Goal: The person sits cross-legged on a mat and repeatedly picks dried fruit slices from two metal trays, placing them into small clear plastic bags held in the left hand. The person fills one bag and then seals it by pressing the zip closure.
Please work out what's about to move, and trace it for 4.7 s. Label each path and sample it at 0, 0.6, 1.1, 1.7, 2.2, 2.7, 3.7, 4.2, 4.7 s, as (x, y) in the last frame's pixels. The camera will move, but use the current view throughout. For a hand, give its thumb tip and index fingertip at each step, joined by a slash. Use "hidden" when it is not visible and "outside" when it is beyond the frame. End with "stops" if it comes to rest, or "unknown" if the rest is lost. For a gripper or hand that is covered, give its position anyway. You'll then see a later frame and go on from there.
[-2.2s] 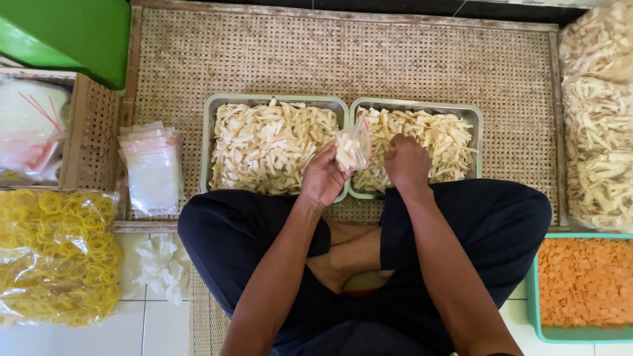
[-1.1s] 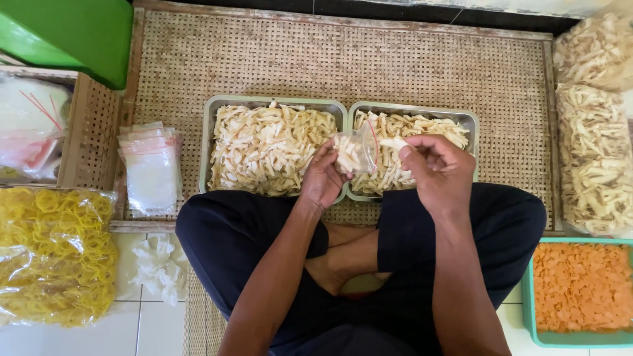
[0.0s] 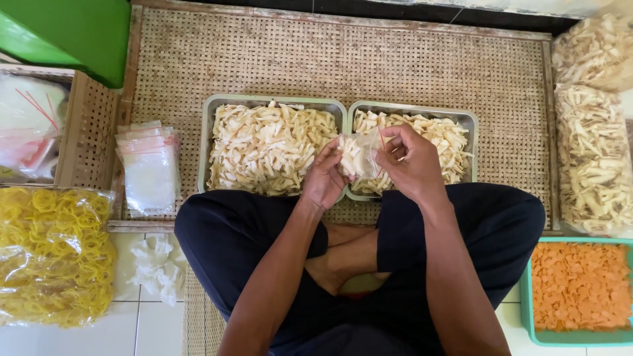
small clear zip bag of dried slices: (359, 155) (358, 155) (356, 154) (359, 154) (364, 156) (359, 155) (369, 167) (348, 155) (351, 153)
left hand: (342, 152)/(342, 139) (337, 152)/(339, 141) (336, 151)/(336, 142) (336, 152)/(337, 143) (339, 153)/(338, 144) (339, 151)/(339, 141) (385, 201)/(368, 144) (372, 174)/(356, 144) (372, 175)/(354, 148)
right hand: (379, 155)/(385, 136) (393, 151)/(399, 148) (393, 159)/(394, 154) (408, 159)/(415, 152) (389, 163)/(395, 150) (385, 154)/(385, 143) (376, 157)/(374, 151) (394, 154)/(402, 148) (398, 167)/(400, 164)

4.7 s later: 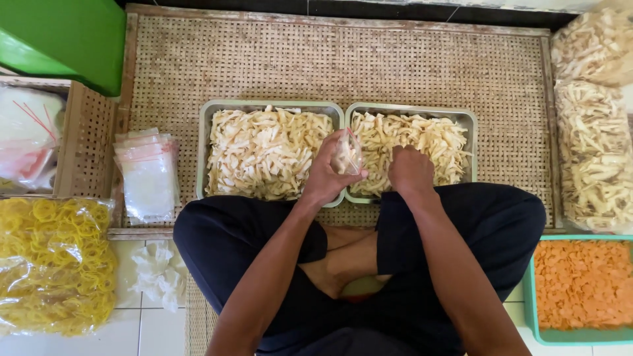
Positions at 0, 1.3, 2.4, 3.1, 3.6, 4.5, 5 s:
small clear zip bag of dried slices: (347, 155) (345, 160) (352, 162) (356, 166) (359, 169) (355, 164) (355, 157)
left hand: (369, 177)/(351, 149) (370, 177)/(348, 144) (370, 175)/(352, 144) (365, 178)/(353, 147) (366, 178)/(357, 147) (376, 189)/(350, 137) (335, 151)/(343, 139)
right hand: (397, 167)/(398, 163) (370, 159)/(374, 146) (378, 165)/(381, 170) (366, 174)/(367, 163) (374, 176)/(372, 171) (371, 159)/(366, 158) (377, 149)/(372, 145)

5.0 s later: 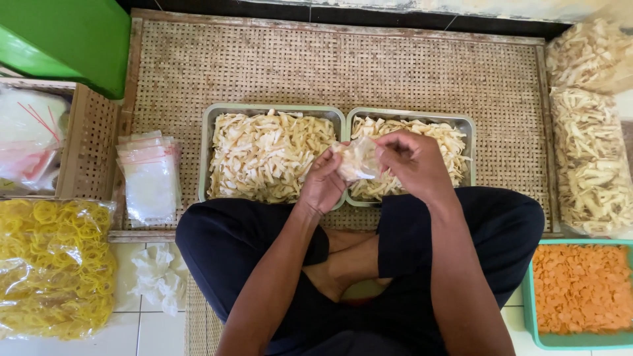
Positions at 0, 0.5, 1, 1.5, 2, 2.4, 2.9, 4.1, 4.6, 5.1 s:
small clear zip bag of dried slices: (357, 160) (346, 161) (346, 158) (351, 160) (355, 161) (343, 159) (344, 159) (352, 159) (359, 162) (358, 162)
pale dried fruit slice: hidden hidden (404, 147) (388, 142) hidden hidden hidden hidden hidden hidden
pale dried fruit slice: hidden hidden hidden hidden hidden hidden hidden (394, 153) (379, 163) hidden
left hand: (338, 154)/(345, 142) (329, 154)/(330, 146) (330, 153)/(333, 142) (335, 154)/(339, 142) (332, 150)/(337, 145) (317, 145)/(331, 143) (321, 147)/(330, 144) (330, 154)/(331, 145) (335, 157)/(337, 148) (337, 157)/(338, 148)
right hand: (380, 152)/(375, 148) (383, 162)/(393, 146) (401, 153)/(402, 149) (378, 145)/(393, 135) (383, 149)/(374, 144) (387, 149)/(390, 147) (371, 169)/(369, 159) (396, 159)/(397, 160) (384, 170)/(389, 173) (388, 166)/(378, 151)

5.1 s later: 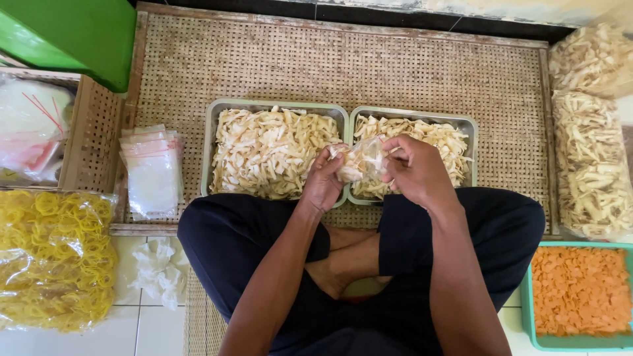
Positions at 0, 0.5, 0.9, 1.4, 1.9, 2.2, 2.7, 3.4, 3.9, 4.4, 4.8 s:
small clear zip bag of dried slices: (361, 161) (357, 158) (362, 155) (363, 161) (346, 154) (347, 157) (353, 157) (356, 158) (356, 159) (364, 162) (361, 163)
right hand: (392, 165)/(382, 151) (388, 160)/(380, 145) (374, 166)/(376, 168) (378, 172)/(380, 172) (391, 165)/(398, 156) (381, 171)/(394, 158) (401, 158)/(408, 153) (380, 158)/(381, 152) (378, 163)/(381, 144) (385, 156)/(384, 156) (405, 131)/(398, 142)

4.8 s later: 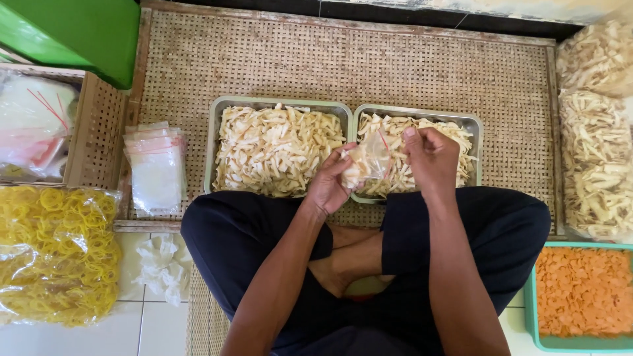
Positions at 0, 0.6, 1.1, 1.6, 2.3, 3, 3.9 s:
small clear zip bag of dried slices: (366, 161) (358, 156) (359, 152) (357, 151) (355, 151) (358, 152) (361, 158)
pale dried fruit slice: hidden hidden hidden hidden hidden (399, 131) (375, 146)
left hand: (351, 156)/(355, 145) (342, 160)/(346, 138) (341, 157)/(342, 135) (344, 158)/(343, 137) (340, 157)/(338, 134) (343, 157)/(341, 136) (348, 162)/(349, 142)
right hand: (411, 129)/(403, 140) (398, 165)/(400, 162) (410, 139)/(421, 138) (378, 144)/(385, 148) (384, 169)/(389, 161) (409, 143)/(413, 142) (381, 153)/(385, 150)

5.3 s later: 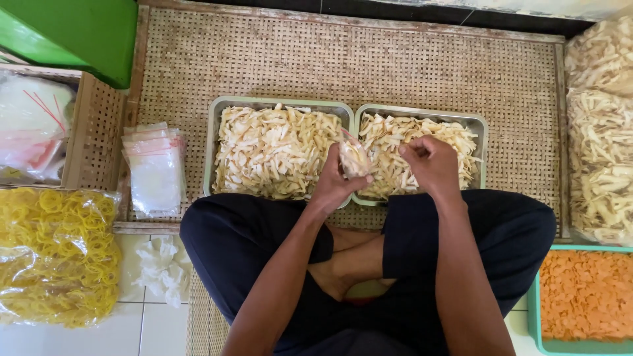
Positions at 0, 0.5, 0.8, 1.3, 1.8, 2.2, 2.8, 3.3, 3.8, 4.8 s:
small clear zip bag of dried slices: (354, 157) (348, 161) (350, 164) (359, 168) (362, 172) (359, 169) stops
left hand: (373, 179)/(355, 150) (376, 184)/(355, 147) (374, 187)/(356, 153) (376, 186)/(354, 149) (381, 194)/(363, 151) (380, 190)/(354, 148) (378, 186)/(354, 148) stops
right hand: (400, 150)/(405, 150) (396, 167)/(400, 163) (395, 163)/(402, 161) (371, 164)/(378, 158) (367, 170)/(370, 169) (439, 150)/(452, 139) (427, 155)/(434, 145) (420, 163)/(423, 155) (419, 162)/(425, 150) (367, 175)/(364, 172)

